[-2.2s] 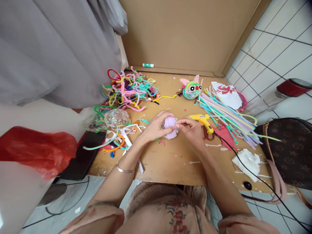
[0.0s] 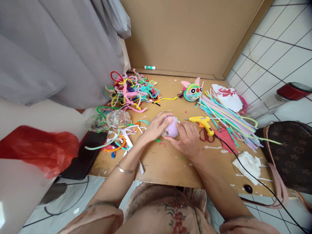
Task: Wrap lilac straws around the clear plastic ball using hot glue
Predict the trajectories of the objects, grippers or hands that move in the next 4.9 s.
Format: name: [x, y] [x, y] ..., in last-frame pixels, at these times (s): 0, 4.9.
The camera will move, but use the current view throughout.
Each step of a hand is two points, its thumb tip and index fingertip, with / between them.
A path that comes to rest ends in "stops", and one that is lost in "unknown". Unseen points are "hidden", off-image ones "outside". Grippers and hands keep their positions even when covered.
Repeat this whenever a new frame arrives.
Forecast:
clear plastic ball wrapped with lilac straws: [172, 127] [175, 122]
right hand: [165, 138]/[173, 126] [173, 131]/[181, 115]

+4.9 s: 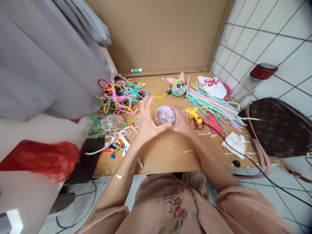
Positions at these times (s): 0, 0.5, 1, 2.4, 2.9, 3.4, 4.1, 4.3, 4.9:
yellow hot glue gun: [194, 113] [194, 113] [194, 113] [194, 113] [194, 113] [191, 112] [197, 107] [196, 109] [197, 110]
right hand: [164, 125]/[170, 109] [166, 124]/[171, 109] [165, 125]/[169, 110] [168, 120]/[172, 107] [175, 113]/[178, 106] [188, 116]/[197, 113] [193, 111]/[203, 110] [193, 111]/[202, 110] [175, 115]/[174, 111]

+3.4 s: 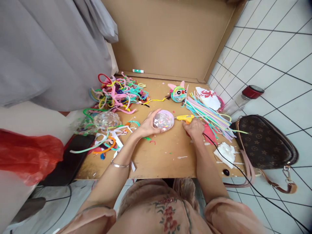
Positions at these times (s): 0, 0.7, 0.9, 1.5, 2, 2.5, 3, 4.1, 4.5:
yellow hot glue gun: [188, 119] [193, 115] [192, 117] stops
left hand: [163, 131]/[161, 110] [164, 129]/[160, 113] [163, 132]/[161, 111] [164, 130]/[161, 111] [159, 115]/[160, 110] [153, 110]/[154, 113] [155, 112]/[155, 116] [164, 119]/[160, 113] [166, 123]/[161, 113]
right hand: [184, 122]/[192, 120] [190, 118]/[198, 118] [189, 118]/[197, 119] [174, 120]/[172, 116] [164, 128]/[172, 112] [169, 122]/[173, 111] stops

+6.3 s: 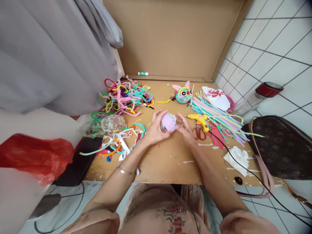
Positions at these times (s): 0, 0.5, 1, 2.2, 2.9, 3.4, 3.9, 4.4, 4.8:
clear plastic ball wrapped with lilac straws: [169, 123] [171, 125] [169, 125] [165, 128] stops
left hand: [170, 132]/[168, 112] [176, 137]/[172, 113] [171, 128]/[169, 115] [167, 123]/[167, 116] [165, 123]/[163, 119] [164, 132]/[164, 117] stops
right hand: [175, 125]/[176, 114] [174, 124]/[174, 119] [175, 124]/[175, 122] [174, 126]/[172, 124] [167, 131]/[168, 124] [169, 129]/[170, 122] stops

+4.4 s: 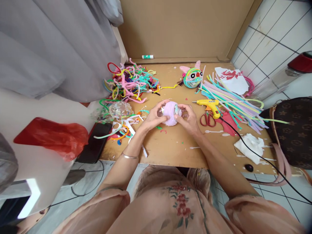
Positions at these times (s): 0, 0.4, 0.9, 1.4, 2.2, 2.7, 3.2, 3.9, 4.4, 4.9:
left hand: [170, 118]/[170, 102] [170, 118]/[170, 102] [169, 117]/[170, 102] [170, 118]/[170, 102] [169, 118]/[170, 103] [169, 118]/[170, 103] [170, 121]/[170, 104] [174, 125]/[173, 109] [175, 125]/[174, 106] [176, 123]/[173, 105]
right hand: [174, 116]/[177, 108] [175, 116]/[178, 108] [174, 116]/[178, 108] [174, 116]/[178, 108] [174, 117]/[177, 108] [175, 117]/[177, 108] [176, 115]/[178, 109] [177, 114]/[182, 112] [178, 110]/[183, 115] [176, 112]/[178, 108]

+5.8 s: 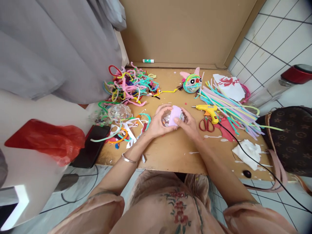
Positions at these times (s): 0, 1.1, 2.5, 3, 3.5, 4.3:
right hand: [174, 119]/[177, 108] [173, 121]/[179, 107] [176, 119]/[182, 109] [189, 112]/[187, 111] [185, 113]/[180, 113] [182, 113]/[178, 110]

